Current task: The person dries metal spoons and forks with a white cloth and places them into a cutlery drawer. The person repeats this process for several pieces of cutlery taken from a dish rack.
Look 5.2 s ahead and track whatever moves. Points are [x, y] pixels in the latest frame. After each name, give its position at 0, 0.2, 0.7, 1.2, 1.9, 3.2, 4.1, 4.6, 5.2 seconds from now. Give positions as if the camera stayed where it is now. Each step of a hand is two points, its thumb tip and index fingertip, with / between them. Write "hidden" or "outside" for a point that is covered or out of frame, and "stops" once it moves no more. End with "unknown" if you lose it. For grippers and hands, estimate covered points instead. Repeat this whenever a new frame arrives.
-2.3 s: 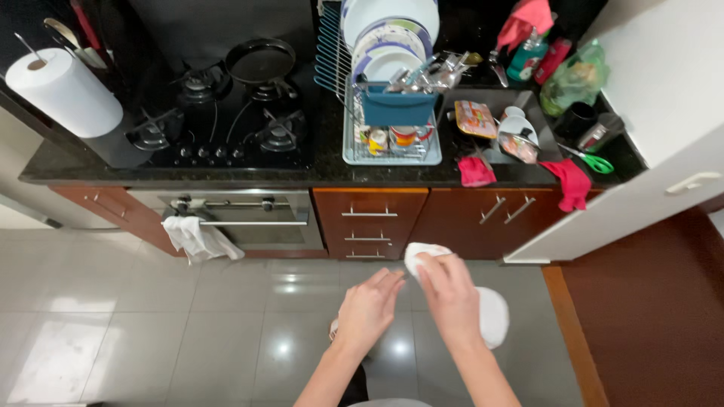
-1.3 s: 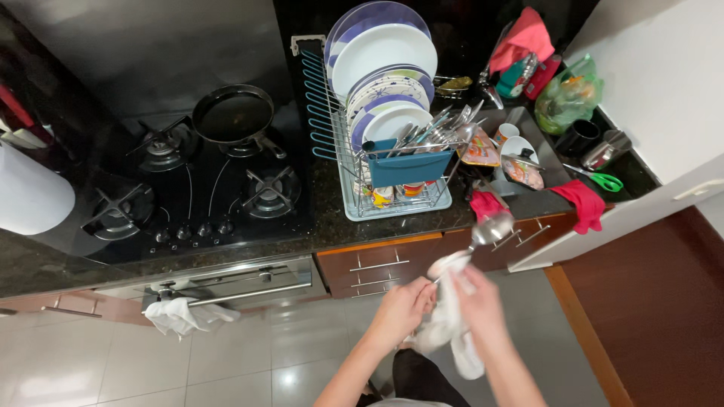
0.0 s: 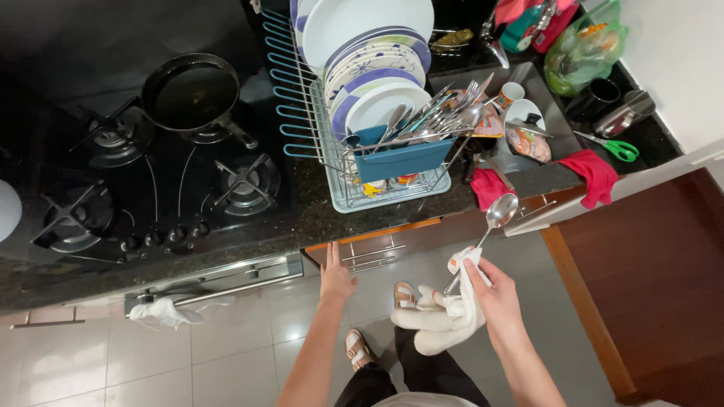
white cloth: [448, 310] [443, 312] [456, 331] [459, 345] [478, 366] [508, 320] [469, 325] [467, 329] [467, 319]
large metal spoon: [481, 241] [476, 243] [476, 256] [477, 269] [502, 276] [475, 312] [392, 279] [389, 255] [387, 251]
wood-fronted cutlery drawer: [372, 241] [372, 243] [377, 248] [380, 264] [383, 285] stops
left hand: [357, 280]/[345, 282] [355, 281]/[344, 279] [346, 286]/[344, 285] [359, 305]/[352, 307] [468, 328]/[466, 336] [462, 332]/[464, 335] [388, 293]/[389, 296] [388, 273]/[386, 274] [393, 264]/[388, 260]
right hand: [467, 262]/[456, 257] [462, 265]/[452, 262] [467, 275]/[455, 276] [467, 290]/[463, 278] [483, 306]/[471, 304] [520, 253]/[517, 247] [426, 316]/[433, 320] [426, 316]/[430, 322] [430, 310]/[431, 319]

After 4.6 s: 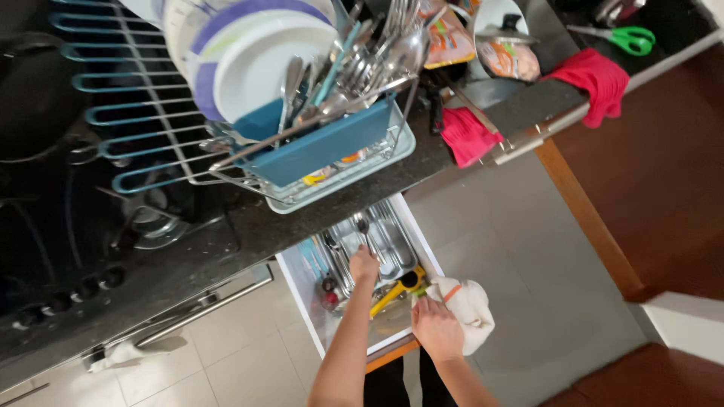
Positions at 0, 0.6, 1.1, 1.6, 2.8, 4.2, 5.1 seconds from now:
white cloth: [466, 313] [464, 308] [464, 309] [457, 295] [439, 305] [477, 173] [496, 178]
wood-fronted cutlery drawer: [364, 280] [364, 280] [364, 280] [360, 279] [338, 237] stops
left hand: [371, 255]/[369, 256] [374, 243]/[369, 238] [377, 243]/[366, 236] [373, 287]/[377, 287] [361, 278]/[359, 258] [405, 106]/[383, 74] [407, 79]/[421, 60]
right hand: [418, 307]/[424, 313] [421, 303]/[423, 315] [422, 304]/[424, 318] [416, 288]/[416, 303] [447, 263]/[441, 265] [492, 110]/[477, 126] [520, 86]/[503, 111]

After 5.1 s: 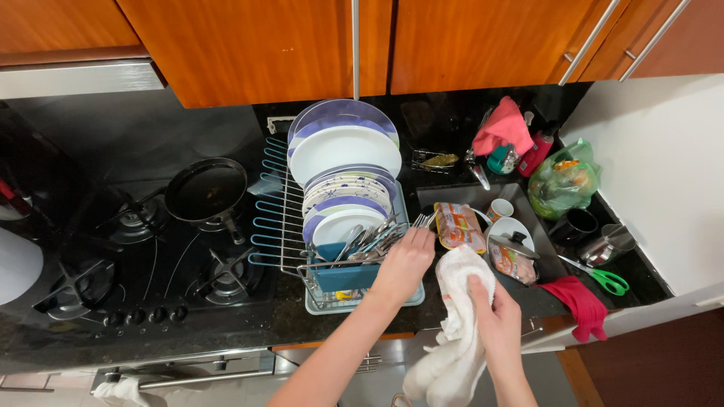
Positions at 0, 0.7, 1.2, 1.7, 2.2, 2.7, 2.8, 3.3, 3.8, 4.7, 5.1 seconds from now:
white cloth: [455, 328] [456, 327] [458, 323] [451, 312] [412, 335] [398, 340] [392, 354] [384, 372] [420, 310] [422, 321] [379, 386]
large metal spoon: hidden hidden [432, 212] [431, 235] [394, 258] [387, 272] [386, 276] [368, 233] [382, 308] [391, 315] [409, 331]
left hand: [418, 253]/[428, 247] [409, 258]/[418, 260] [438, 199]/[443, 195] [426, 220]/[429, 219] [374, 212]/[374, 207] [369, 228]/[373, 225] [371, 237]/[379, 232] [354, 255]/[368, 256] [366, 322]/[374, 326] [372, 330]/[378, 339] [383, 347]/[378, 358]
right hand: [474, 278]/[467, 289] [467, 282]/[464, 283] [475, 285]/[466, 281] [469, 294]/[464, 261] [411, 303]/[415, 295] [394, 319]/[401, 315] [393, 329]/[397, 328] [386, 344]/[390, 335] [410, 311]/[404, 298] [423, 322]/[429, 307] [409, 341]/[397, 335]

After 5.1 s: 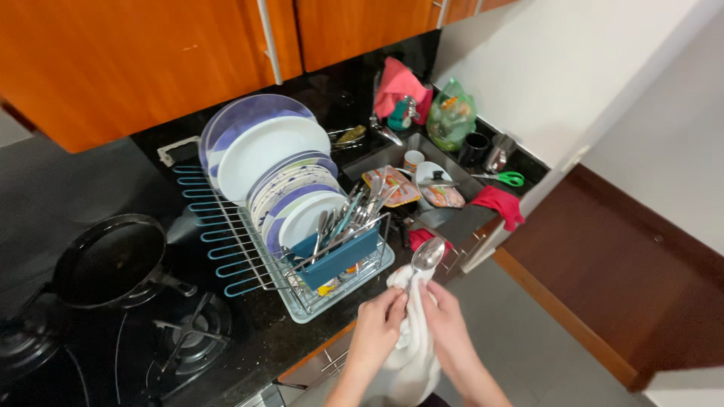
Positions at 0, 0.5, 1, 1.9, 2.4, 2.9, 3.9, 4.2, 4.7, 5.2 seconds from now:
white cloth: [413, 333] [454, 331] [541, 355] outside outside outside outside outside outside outside
large metal spoon: [415, 275] [450, 278] [544, 298] [634, 394] outside outside outside outside outside [623, 392]
left hand: [403, 299]/[403, 310] [422, 325]/[418, 333] [521, 344]/[513, 349] outside outside outside outside outside outside outside
right hand: [418, 284]/[405, 285] [457, 271]/[450, 268] [548, 296]/[531, 297] [642, 385]/[621, 379] [623, 402]/outside outside [654, 399]/[663, 384] outside/[636, 387] outside outside

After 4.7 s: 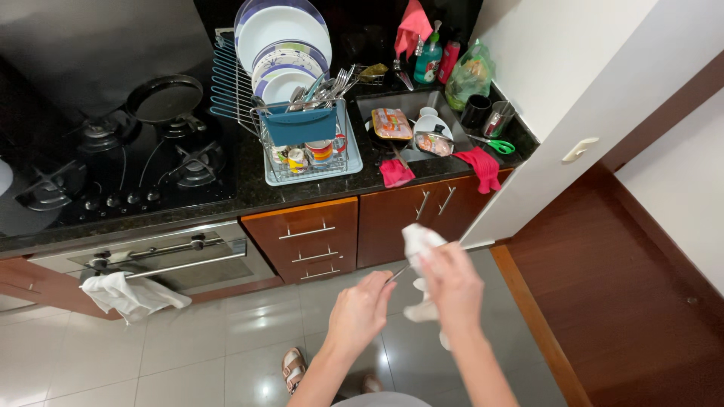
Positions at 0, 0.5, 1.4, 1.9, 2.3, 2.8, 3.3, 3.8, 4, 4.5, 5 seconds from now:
white cloth: [423, 271] [420, 313] [402, 314] [356, 297] [345, 283] [328, 266] [301, 260] [293, 271] [295, 272] [302, 296] [335, 288]
large metal spoon: [399, 272] [431, 241] [417, 233] [374, 215] [367, 221] [355, 214] [334, 202] [327, 201] [323, 204] [296, 232] [292, 251]
wood-fronted cutlery drawer: [303, 225] [303, 225] [303, 225] [303, 225] [303, 225] [301, 219] [306, 220] [307, 234] [305, 242] [313, 256] [313, 256]
left hand: [391, 287]/[390, 279] [413, 270]/[411, 288] [393, 286]/[390, 292] [328, 268]/[326, 286] [294, 254]/[286, 235] [283, 243]/[280, 219] [282, 250]/[282, 225] [282, 275]/[288, 261] [280, 287]/[289, 274] [285, 253]/[299, 255] [296, 262]/[300, 271]
right hand: [424, 260]/[427, 260] [425, 258]/[415, 254] [401, 261]/[398, 254] [360, 248]/[355, 246] [354, 246]/[354, 249] [342, 238]/[340, 242] [322, 228]/[314, 235] [309, 229]/[307, 231] [307, 230]/[307, 232] [289, 268]/[303, 263] [338, 255]/[349, 257]

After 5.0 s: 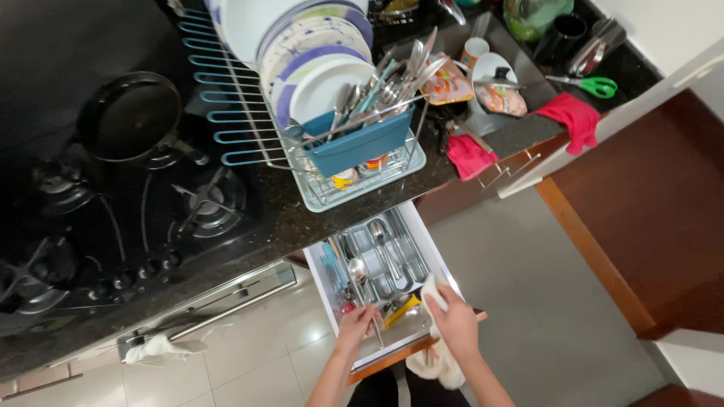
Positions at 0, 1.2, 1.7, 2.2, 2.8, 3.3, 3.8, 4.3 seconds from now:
white cloth: [437, 339] [461, 319] [462, 320] [446, 287] [414, 258] [448, 240] [452, 223] [446, 204]
large metal spoon: [365, 296] [381, 245] [384, 246] hidden hidden hidden hidden hidden
wood-fronted cutlery drawer: [380, 286] [380, 286] [380, 286] [378, 268] [366, 250] [359, 233] stops
left hand: [373, 307]/[380, 316] [387, 262]/[377, 249] [386, 265]/[388, 261] [372, 287]/[372, 286] [356, 287]/[355, 287] [365, 262]/[363, 253] [367, 218]/[379, 208] [308, 119]/[293, 129]
right hand: [430, 296]/[437, 289] [417, 303]/[423, 300] [412, 301]/[422, 296] [396, 269]/[405, 265] [421, 252]/[417, 234] [458, 230]/[454, 222] [461, 203]/[458, 189] [448, 185]/[449, 170]

